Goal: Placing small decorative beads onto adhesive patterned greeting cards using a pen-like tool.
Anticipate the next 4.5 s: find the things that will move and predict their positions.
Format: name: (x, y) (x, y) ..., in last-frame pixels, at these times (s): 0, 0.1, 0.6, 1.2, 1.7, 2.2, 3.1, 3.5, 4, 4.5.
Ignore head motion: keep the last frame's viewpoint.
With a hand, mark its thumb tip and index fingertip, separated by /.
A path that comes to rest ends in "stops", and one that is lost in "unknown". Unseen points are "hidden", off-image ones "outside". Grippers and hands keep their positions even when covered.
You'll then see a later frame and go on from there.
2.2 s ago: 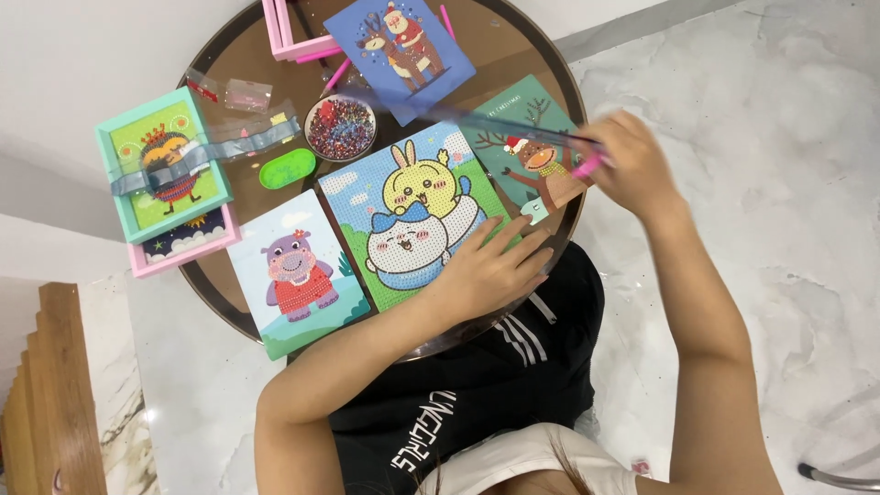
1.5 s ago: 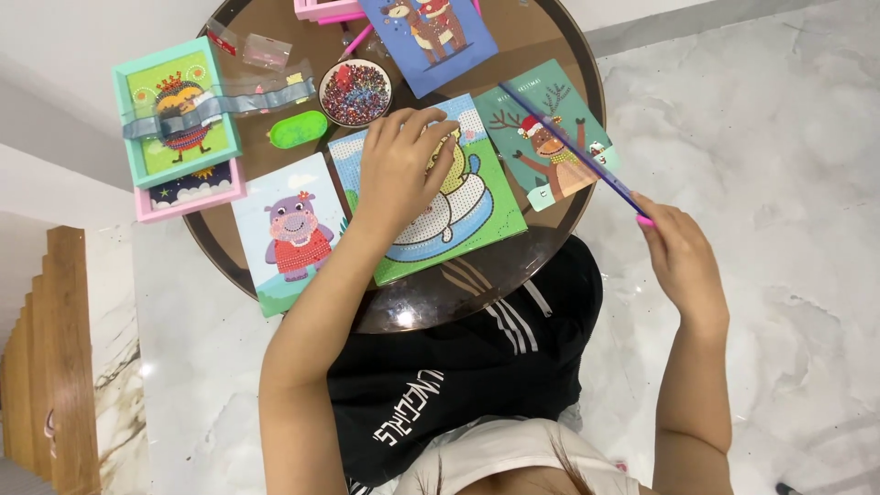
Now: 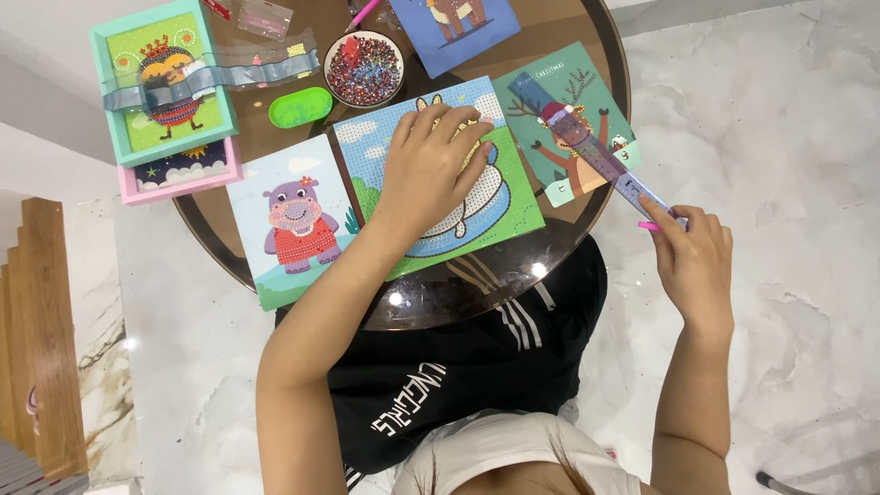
translucent purple ruler: (594, 151) (594, 152) (600, 150) (590, 147) (582, 194) (586, 81) (236, 241) (391, 267) (382, 274) (438, 244)
pink applicator pen: (649, 226) (649, 225) (652, 225) (651, 217) (655, 247) (667, 140) (598, 237) (591, 239) (556, 244) (629, 241)
green reindeer Christmas card: (565, 125) (565, 125) (565, 125) (565, 125) (565, 125) (565, 125) (487, 205) (481, 209) (452, 221) (445, 230)
left hand: (486, 144)/(483, 125) (485, 143)/(484, 126) (489, 145)/(486, 127) (493, 159)/(503, 124) (479, 125)/(492, 105) (426, 86)/(426, 77) (318, 321)/(321, 298) (346, 329)/(330, 304) (349, 356)/(337, 304) (367, 333)/(341, 301)
right hand: (653, 225)/(645, 198) (654, 224)/(646, 197) (657, 223)/(649, 195) (654, 215)/(644, 189) (635, 235)/(625, 214) (655, 131)/(639, 151) (558, 250)/(553, 233) (554, 252)/(545, 233) (525, 258)/(516, 241) (605, 230)/(588, 219)

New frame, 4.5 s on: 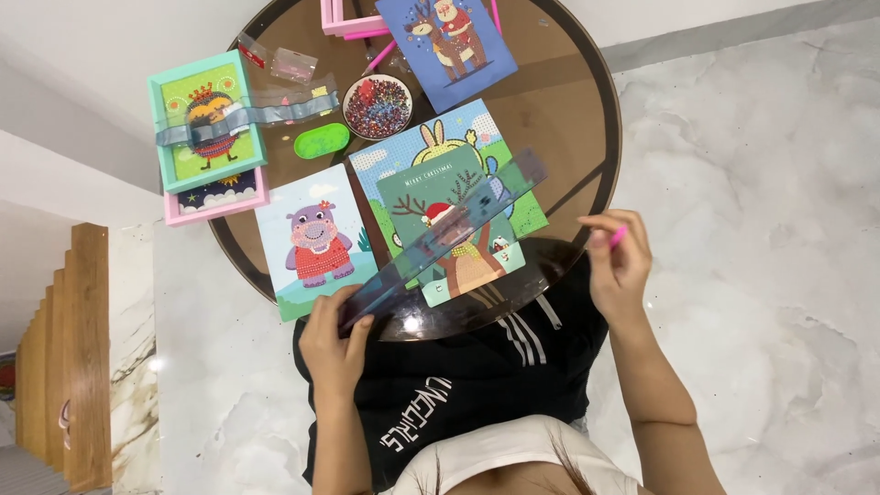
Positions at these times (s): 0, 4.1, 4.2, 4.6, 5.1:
translucent purple ruler: (443, 238) (448, 211) stops
left hand: (375, 314)/(354, 286) (388, 271)/(371, 247) stops
right hand: (595, 228)/(580, 218) (384, 485)/(365, 494) (393, 476)/(374, 484) (429, 437)/(412, 445) outside

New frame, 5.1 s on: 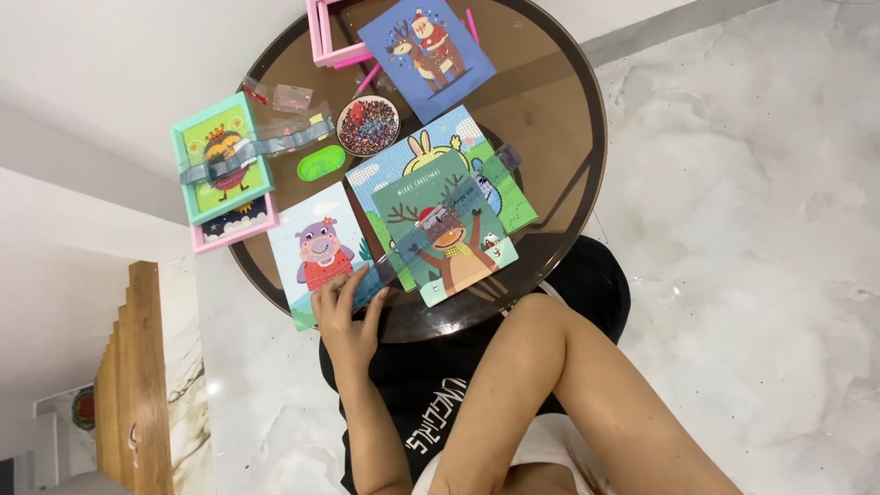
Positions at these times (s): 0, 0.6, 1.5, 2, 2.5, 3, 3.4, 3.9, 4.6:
translucent purple ruler: (433, 224) (461, 274) (537, 293) (569, 129) (535, 114) (567, 131) stops
pink applicator pen: hidden (531, 391) (634, 328) (619, 193) (575, 167) (617, 236) (602, 218) (581, 236) (579, 237)
green reindeer Christmas card: (444, 227) (444, 227) (444, 227) (444, 227) (444, 227) (444, 227) (444, 227) (444, 227) (422, 245)
left hand: (386, 287)/(366, 266) (390, 337)/(367, 309) (374, 373)/(335, 328) (388, 348)/(366, 320) (394, 353)/(375, 326) (402, 338)/(402, 322) (452, 337)/(442, 304) (435, 331)/(442, 308) (417, 332)/(419, 313)
right hand: outside (490, 353)/(477, 343) (578, 321)/(619, 336) (598, 204)/(608, 187) (574, 179)/(582, 173) (600, 217)/(579, 222) (583, 204)/(557, 204) (550, 216)/(534, 221) (548, 218)/(536, 230)

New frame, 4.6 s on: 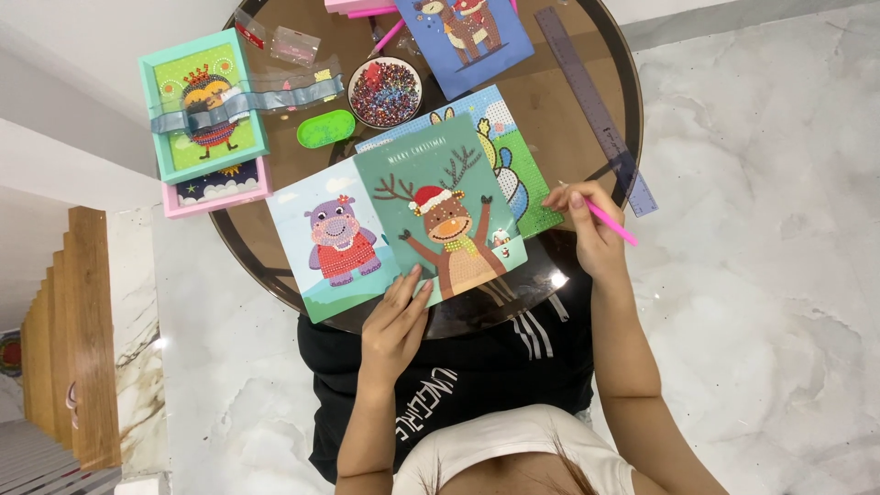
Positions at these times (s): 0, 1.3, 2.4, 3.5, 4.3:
pink applicator pen: (602, 216) (576, 212) (464, 24) (435, 40) (428, 41)
green reindeer Christmas card: (440, 209) (367, 217) (347, 192) (330, 188) (324, 194)
left hand: (424, 300)/(432, 281) (366, 290)/(320, 264) (361, 285)/(320, 260) (352, 284)/(307, 263) (351, 285)/(306, 264)
right hand: (573, 193)/(557, 204) (560, 170)/(527, 181) (450, 5)/(440, 40) (433, 42)/(418, 42) (427, 43)/(418, 41)

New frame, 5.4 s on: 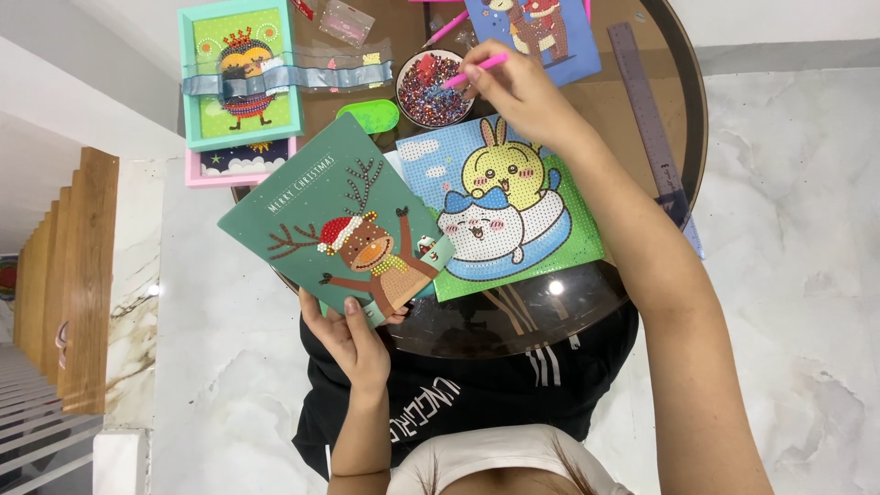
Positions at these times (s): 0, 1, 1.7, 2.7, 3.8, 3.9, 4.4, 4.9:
pink applicator pen: (474, 71) (464, 87) stops
right hand: (471, 72)/(464, 73) (459, 90)/(456, 91) (459, 85)/(459, 89) (457, 94)/(454, 94) (462, 88)/(460, 91) stops

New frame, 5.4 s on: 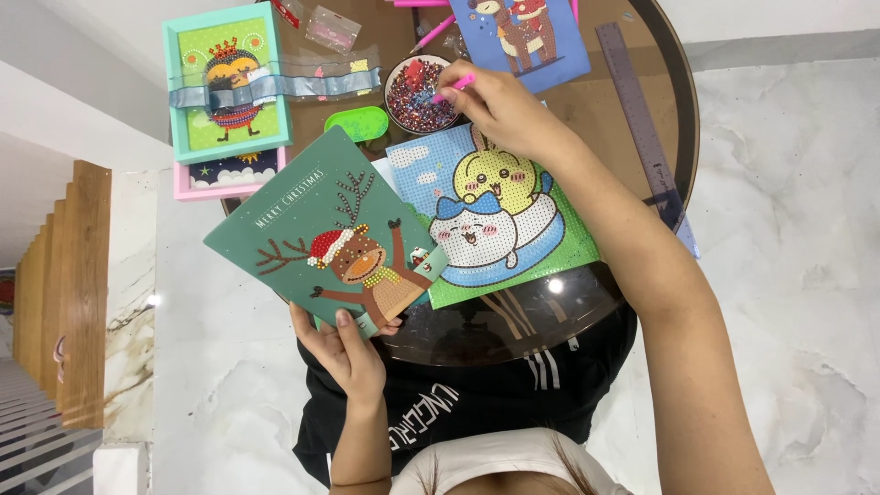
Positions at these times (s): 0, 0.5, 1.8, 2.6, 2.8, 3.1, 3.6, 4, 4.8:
pink applicator pen: (454, 88) (451, 89) (459, 74) (467, 69) (468, 70) (468, 70) (464, 73) (461, 75) (458, 78)
right hand: (446, 95)/(443, 93) (445, 97)/(439, 93) (453, 71)/(448, 77) (460, 70)/(457, 70) (458, 68)/(458, 71) (457, 68)/(457, 77) (453, 72)/(456, 81) (450, 73)/(452, 81) (448, 80)/(447, 83)

